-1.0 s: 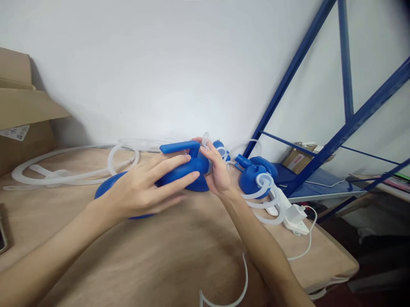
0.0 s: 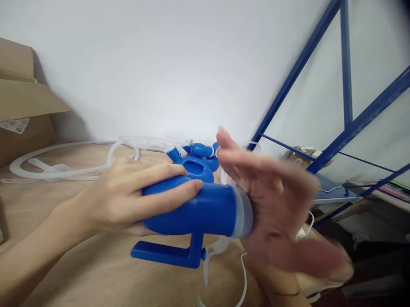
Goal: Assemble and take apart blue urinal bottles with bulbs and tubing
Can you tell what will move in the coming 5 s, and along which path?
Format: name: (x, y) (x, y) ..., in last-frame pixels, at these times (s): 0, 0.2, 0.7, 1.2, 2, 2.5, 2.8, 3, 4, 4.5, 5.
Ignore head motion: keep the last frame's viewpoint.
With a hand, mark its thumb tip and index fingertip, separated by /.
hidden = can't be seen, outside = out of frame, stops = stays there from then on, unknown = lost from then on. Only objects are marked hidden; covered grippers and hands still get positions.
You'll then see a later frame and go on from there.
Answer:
blue bulb with handle: (189, 211) (197, 212) (200, 217) (187, 176) (181, 176) (178, 176) (173, 171) (177, 175) hidden hidden (174, 172)
translucent cap with strap: (232, 204) (239, 209) (232, 213) (219, 178) (211, 178) (207, 178) (206, 162) (210, 161) (207, 171) (206, 176) (201, 171)
left hand: (170, 215)/(199, 190) (168, 199)/(202, 199) (182, 226)/(220, 219) (195, 197)/(195, 166) unknown

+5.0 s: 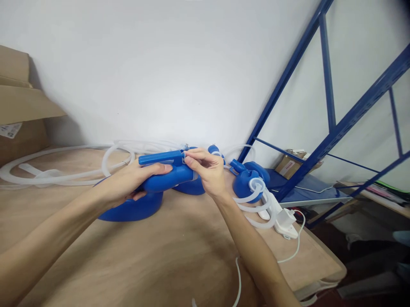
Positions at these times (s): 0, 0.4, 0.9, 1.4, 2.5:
blue bulb with handle: (168, 176) (164, 167) (162, 166) (154, 149) (147, 163)
translucent cap with strap: (194, 174) (191, 165) (187, 149) (180, 140) hidden
left hand: (174, 166)/(162, 180) (176, 172)/(171, 161) (164, 179)/(168, 150) (165, 163)/(153, 135) (127, 179)/(154, 172)
right hand: (184, 159)/(183, 156) (189, 161)/(185, 160) (189, 174)/(180, 172) (188, 169)/(181, 158) (161, 197)/(159, 182)

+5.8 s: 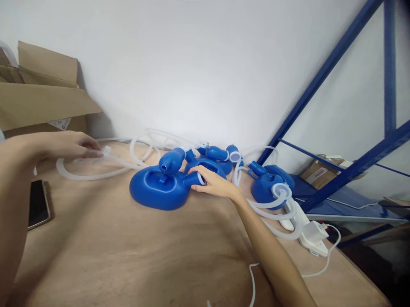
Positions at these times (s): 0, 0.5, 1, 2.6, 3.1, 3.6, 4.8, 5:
translucent tubing with cap: hidden hidden (90, 130) (104, 153) (108, 154) (99, 153) (109, 148) (108, 149)
blue urinal bottle: (160, 189) (160, 189) (160, 189) (153, 192) stops
right hand: (191, 188)/(186, 174) (190, 187)/(186, 171) (188, 187)/(184, 164) (208, 183)/(200, 166) (187, 187)/(190, 168) (188, 194)/(186, 172) (183, 192)/(184, 176) (181, 180)/(187, 174)

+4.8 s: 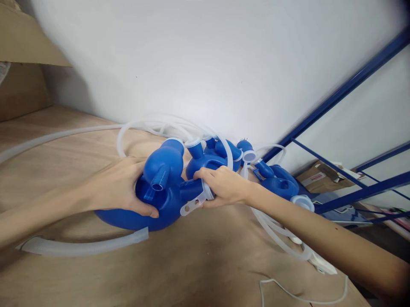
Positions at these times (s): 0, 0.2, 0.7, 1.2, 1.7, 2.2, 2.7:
translucent tubing with cap: (67, 134) (63, 136) (33, 142) (25, 141) (34, 142) (37, 143) (40, 144)
left hand: (156, 208)/(160, 177) (158, 207)/(161, 174) (162, 206)/(164, 168) (162, 204)/(163, 169) (162, 204)/(163, 168) (161, 205)/(164, 170) (160, 206)/(166, 169)
right hand: (191, 206)/(191, 179) (189, 189)/(195, 179) (192, 172)/(191, 169) (188, 179)/(183, 184) (183, 180)/(185, 184) (184, 179)/(189, 183) (185, 179)/(187, 181)

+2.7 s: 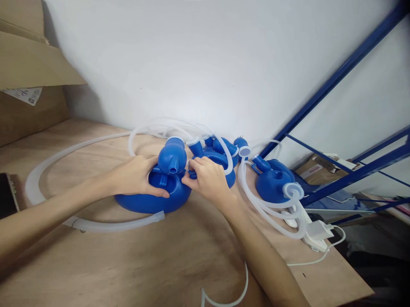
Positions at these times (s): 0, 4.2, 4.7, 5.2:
blue bulb with handle: (172, 158) (187, 161) (191, 159) (194, 158)
translucent cap with strap: (176, 140) hidden hidden (211, 159)
translucent tubing with cap: (80, 146) (108, 143) (112, 155) (115, 166)
blue urinal bottle: (154, 194) (179, 200) stops
left hand: (169, 192)/(172, 164) (155, 164)/(160, 153) unknown
right hand: (188, 171)/(190, 173) (202, 154)/(197, 147) (205, 151)/(195, 153) (202, 160)/(196, 155)

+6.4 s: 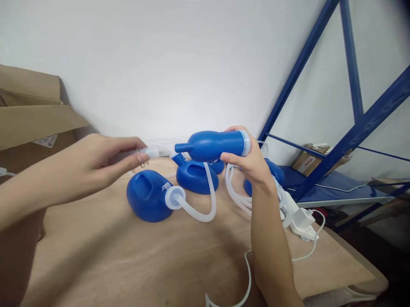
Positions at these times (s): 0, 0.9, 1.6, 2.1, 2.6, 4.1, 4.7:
blue bulb with handle: (213, 145) (208, 151) (212, 164) (218, 165) (212, 163) (206, 154) (199, 161)
translucent cap with strap: (246, 142) (238, 151) (251, 162) (256, 165) (244, 157) (236, 151) hidden
translucent tubing with cap: hidden (158, 158) (118, 158) (123, 167) (115, 169) (115, 158) (111, 159)
right hand: (215, 155)/(224, 135) (208, 170)/(223, 141) (211, 185)/(231, 169) (215, 183)/(235, 165) (210, 176)/(227, 154) (209, 154)/(218, 142) (203, 147)/(209, 153)

